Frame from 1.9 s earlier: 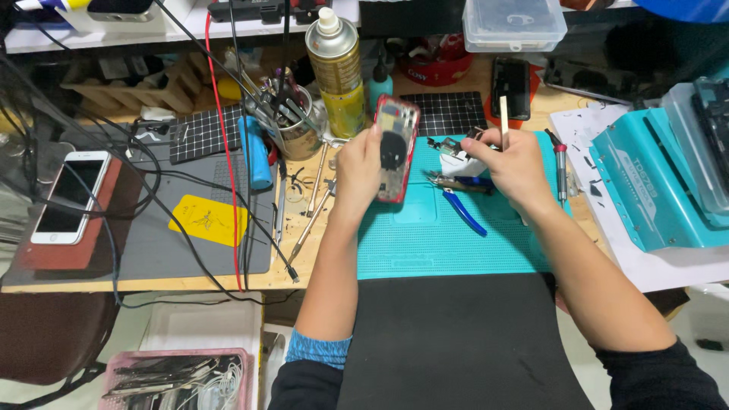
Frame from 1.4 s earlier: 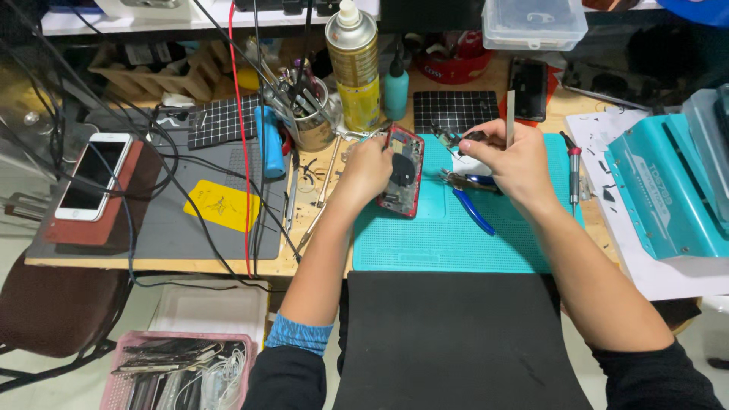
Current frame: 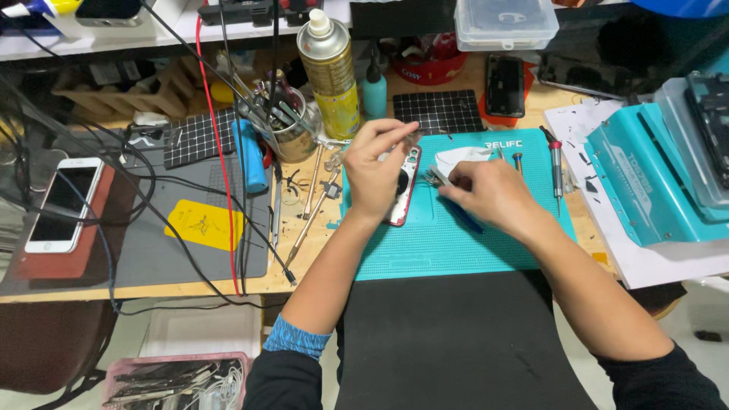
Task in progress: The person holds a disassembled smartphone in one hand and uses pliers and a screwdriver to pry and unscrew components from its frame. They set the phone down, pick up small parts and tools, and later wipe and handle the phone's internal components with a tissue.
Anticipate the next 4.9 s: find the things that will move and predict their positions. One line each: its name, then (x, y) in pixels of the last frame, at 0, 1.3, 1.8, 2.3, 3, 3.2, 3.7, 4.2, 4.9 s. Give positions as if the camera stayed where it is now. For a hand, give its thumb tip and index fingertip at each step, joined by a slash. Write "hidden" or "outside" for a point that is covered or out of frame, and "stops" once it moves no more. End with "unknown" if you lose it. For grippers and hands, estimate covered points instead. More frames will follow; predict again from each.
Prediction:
flat metal pry tool: (445, 182) hidden hidden (461, 204) stops
small black flex cable component: (410, 139) (277, 70) (313, 91) (354, 111) (439, 153) (438, 155) (438, 158) (435, 158) (427, 156)
white tissue: (460, 158) hidden hidden (340, 20) (455, 154) (457, 150) (469, 140) (450, 155) (443, 153)
left hand: (409, 141)/(412, 122) (280, 48)/(285, 47) (328, 81)/(326, 78) (360, 120)/(359, 123) (441, 160)/(444, 159) (437, 165)/(439, 168) (436, 166)/(437, 165) (433, 166)/(435, 165) (424, 163)/(424, 163)

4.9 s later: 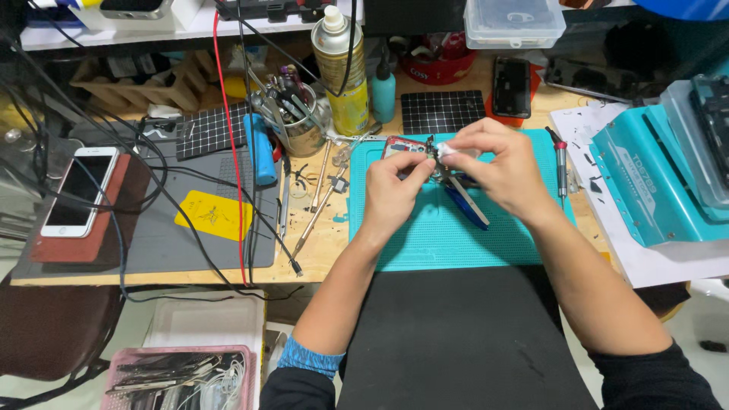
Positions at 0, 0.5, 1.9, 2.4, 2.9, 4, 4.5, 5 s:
small black flex cable component: (433, 155) (422, 155) (378, 130) (373, 131) (433, 159) (431, 167) (429, 153) (422, 153)
white tissue: (449, 151) (433, 148) hidden hidden (433, 140) (435, 153) (463, 129) (461, 133)
left hand: (430, 161)/(430, 162) (417, 156)/(425, 157) (369, 144)/(354, 117) (368, 144)/(360, 129) (430, 164)/(418, 139) (430, 176)/(423, 138) (423, 169)/(414, 132) (417, 168)/(411, 133)
right hand: (452, 154)/(451, 142) (433, 160)/(432, 152) unknown

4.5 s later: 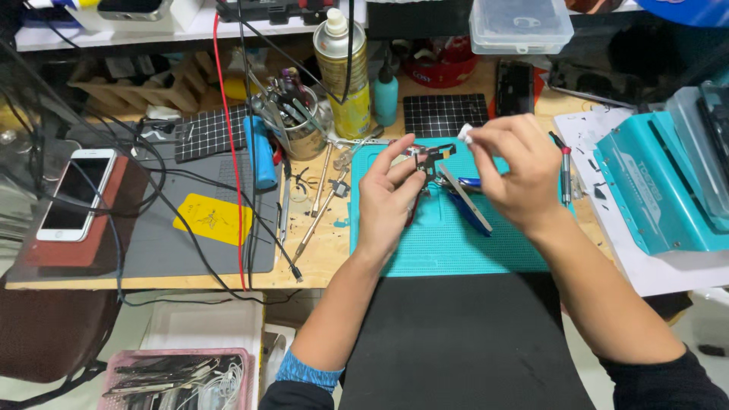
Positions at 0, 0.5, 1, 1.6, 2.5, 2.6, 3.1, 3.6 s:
white tissue: (466, 133) (463, 137) (450, 146) (435, 157) (433, 161) (433, 162) (446, 166) (436, 156)
left hand: (425, 173)/(415, 135) (419, 171)/(413, 136) (401, 146)/(417, 149) (422, 162)/(428, 160) (424, 169)/(433, 166) (423, 168)/(431, 165) (430, 176)/(437, 171) (429, 176)/(428, 163)
right hand: (467, 144)/(468, 137) (473, 144)/(474, 136) (462, 172)/(449, 164) (442, 171)/(440, 160) (439, 168)/(438, 158) (436, 169)/(436, 162) (445, 169)/(445, 163) (438, 166)/(442, 153)

